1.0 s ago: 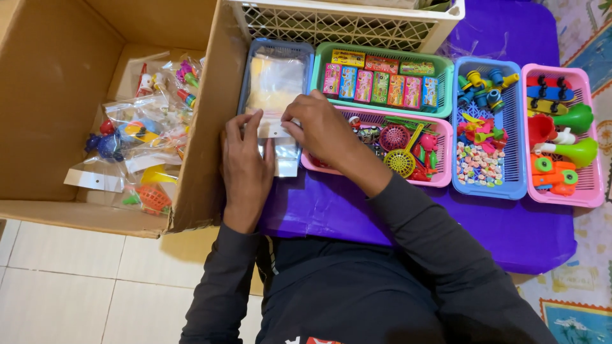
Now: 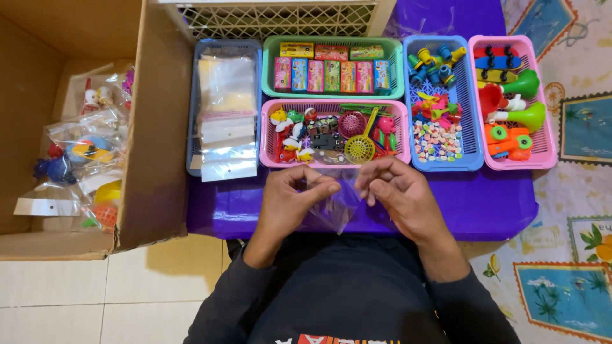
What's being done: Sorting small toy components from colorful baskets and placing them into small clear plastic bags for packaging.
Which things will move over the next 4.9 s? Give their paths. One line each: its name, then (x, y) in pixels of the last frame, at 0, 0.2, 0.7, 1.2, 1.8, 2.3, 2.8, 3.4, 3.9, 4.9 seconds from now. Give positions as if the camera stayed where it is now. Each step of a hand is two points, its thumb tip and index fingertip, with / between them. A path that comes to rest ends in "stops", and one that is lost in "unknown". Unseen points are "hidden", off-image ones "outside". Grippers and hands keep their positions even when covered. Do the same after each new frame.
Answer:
small clear plastic bag: (337, 202) (338, 199) (352, 194) (352, 189) (340, 193) (331, 196) (331, 195) (331, 200) (327, 195) (332, 201)
left hand: (339, 185)/(332, 179) (338, 172)/(335, 167) (347, 171)/(344, 184) (351, 173)/(352, 192) (343, 185)/(318, 144) (329, 178)/(314, 154) (331, 177)/(321, 164) (332, 177)/(328, 172) (334, 179)/(328, 172) (338, 224)/(335, 179)
right hand: (372, 182)/(362, 166) (357, 205)/(356, 185) (374, 187)/(396, 195) (348, 230)/(357, 193) (357, 224)/(352, 217) (343, 221)/(336, 214) (331, 223)/(323, 209) (330, 225)/(322, 206) (333, 224)/(320, 215) (355, 211)/(346, 210)

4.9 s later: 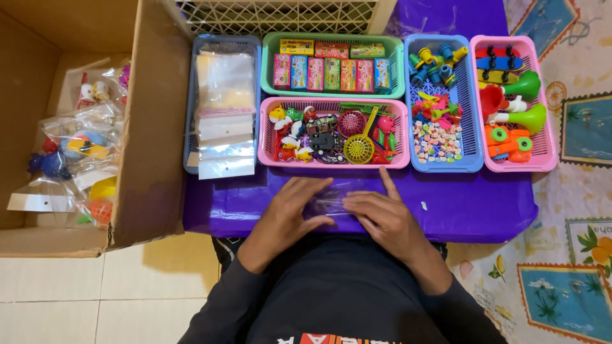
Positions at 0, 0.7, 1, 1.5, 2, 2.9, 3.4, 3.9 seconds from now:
small clear plastic bag: (330, 201) (343, 192) (343, 192) (343, 192) (343, 192) hidden hidden hidden
small blue and yellow toy stamp: hidden hidden hidden hidden (430, 85) (408, 178) (404, 181) (401, 181)
left hand: (334, 223)/(333, 178) (334, 218)/(328, 176) (334, 209)/(323, 170) (337, 119)/(356, 110) (378, 145)/(372, 114) (410, 186)/(409, 161) (407, 188)/(398, 134) (397, 184)/(398, 143)
right hand: (352, 211)/(344, 209) (357, 214)/(361, 195) (372, 197)/(374, 190) (440, 76)/(442, 52) (445, 84)/(442, 73) (415, 186)/(425, 175) (412, 188)/(413, 177) (397, 192)/(397, 173)

